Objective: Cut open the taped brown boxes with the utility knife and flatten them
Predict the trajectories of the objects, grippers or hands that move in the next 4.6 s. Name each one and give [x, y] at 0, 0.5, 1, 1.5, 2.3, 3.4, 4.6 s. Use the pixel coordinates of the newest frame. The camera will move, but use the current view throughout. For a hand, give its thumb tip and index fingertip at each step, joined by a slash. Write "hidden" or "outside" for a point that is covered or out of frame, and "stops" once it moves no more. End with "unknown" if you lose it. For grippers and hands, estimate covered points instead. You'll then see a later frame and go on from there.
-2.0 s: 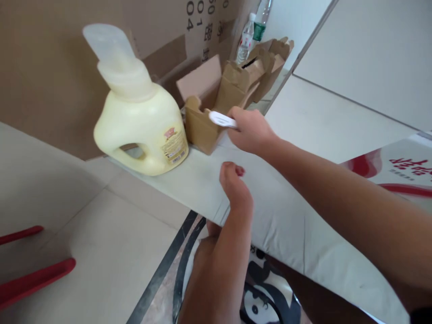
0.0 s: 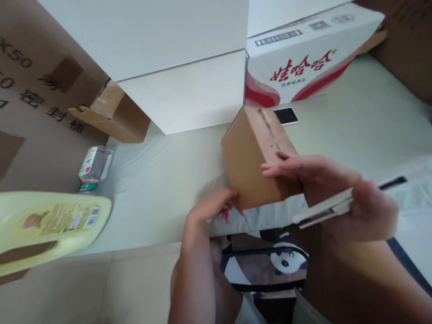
white utility knife: [344, 203] [390, 201] [384, 213] [397, 214] [368, 207] [334, 207] [333, 195]
taped brown cardboard box: [260, 157] [239, 187] [247, 185] [241, 179] [233, 175] [239, 184] [241, 165]
left hand: [237, 192]/[238, 208] [212, 171]/[200, 157] [219, 176]/[210, 164] [216, 173]/[211, 161] [216, 171]/[211, 159] [302, 253]/[237, 202] [230, 201]/[229, 191]
right hand: [365, 176]/[285, 169] [396, 206]/[304, 213] [321, 202]/[312, 212] [331, 206]/[334, 223] [326, 202]/[323, 215] [320, 214]/[298, 194] [310, 205]/[318, 180]

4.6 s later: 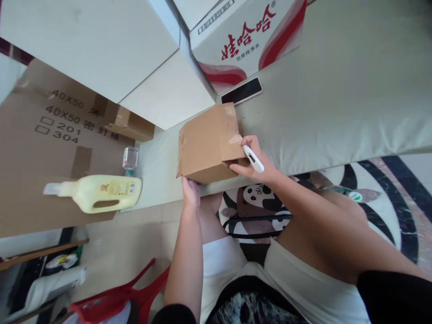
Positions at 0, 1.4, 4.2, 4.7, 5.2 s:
white utility knife: [253, 157] [271, 139] [118, 132] [134, 196] [189, 195]
taped brown cardboard box: [211, 144] [208, 166] hidden hidden hidden
taped brown cardboard box: [130, 124] [130, 124] [123, 135] [158, 171] [170, 175]
left hand: [184, 170]/[193, 165] [177, 172]/[187, 168] [136, 171]/[139, 170] [119, 182]/[120, 176] [111, 174]/[131, 167]
right hand: [232, 167]/[243, 147] [250, 133]/[256, 136] [124, 139]/[122, 138] [140, 187]/[144, 191] [188, 185]/[187, 187]

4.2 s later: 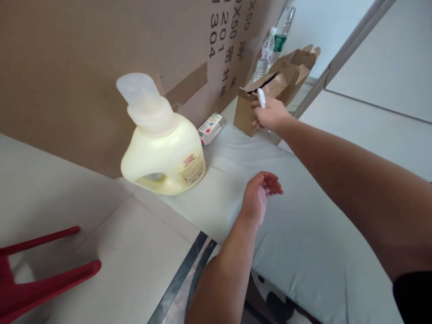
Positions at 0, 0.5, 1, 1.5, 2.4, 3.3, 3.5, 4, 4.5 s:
white utility knife: [262, 99] outside outside outside outside outside outside outside outside
taped brown cardboard box: [257, 106] [363, 295] hidden outside [374, 244] hidden hidden [364, 270] [361, 271]
left hand: [261, 176]/[271, 182] [245, 179]/[252, 169] [342, 208]/[338, 209] [352, 218]/[365, 206] [290, 178]/[296, 183] [306, 234]/[306, 238] [313, 212]/[309, 213] [318, 204]/[318, 193] [320, 203]/[320, 198]
right hand: [256, 111]/[251, 106] outside/[387, 320] outside unknown

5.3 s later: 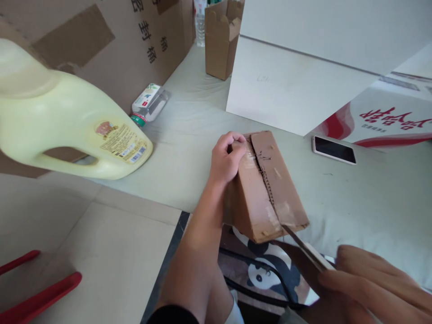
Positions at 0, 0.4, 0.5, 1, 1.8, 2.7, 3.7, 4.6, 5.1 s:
white utility knife: [348, 252] [344, 244] [344, 243] [345, 229] [346, 229] [343, 233] [337, 227] [308, 203] [334, 205]
taped brown cardboard box: [265, 187] [261, 167] [259, 167] [269, 171] [275, 176] [269, 173] [254, 147] [275, 161] [275, 156]
left hand: [242, 149]/[243, 146] [216, 140]/[215, 137] [213, 140]/[212, 137] [225, 146]/[232, 134] [238, 153]/[243, 146] [247, 149]/[258, 147] [229, 142]/[231, 137] [249, 150]/[251, 146] [255, 156]/[242, 167]

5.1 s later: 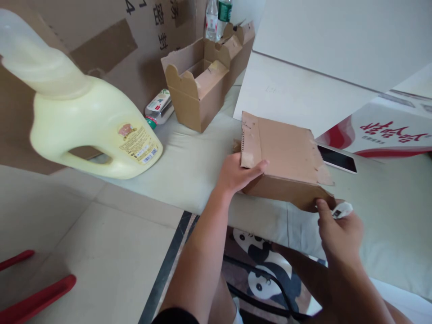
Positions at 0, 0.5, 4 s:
white utility knife: [340, 212] hidden [343, 220]
taped brown cardboard box: [283, 162] [286, 167] [311, 154]
left hand: [267, 161]/[252, 171] [261, 167]/[258, 181] [275, 169]/[277, 158]

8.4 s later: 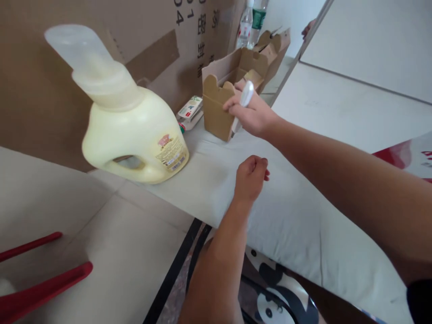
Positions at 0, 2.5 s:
white utility knife: [243, 103] outside
brown cardboard box with rounded tabs: [228, 97] [356, 200]
left hand: [266, 159]/[267, 169] [312, 162]/[314, 163]
right hand: [230, 109]/[230, 112] [413, 262]/[414, 237]

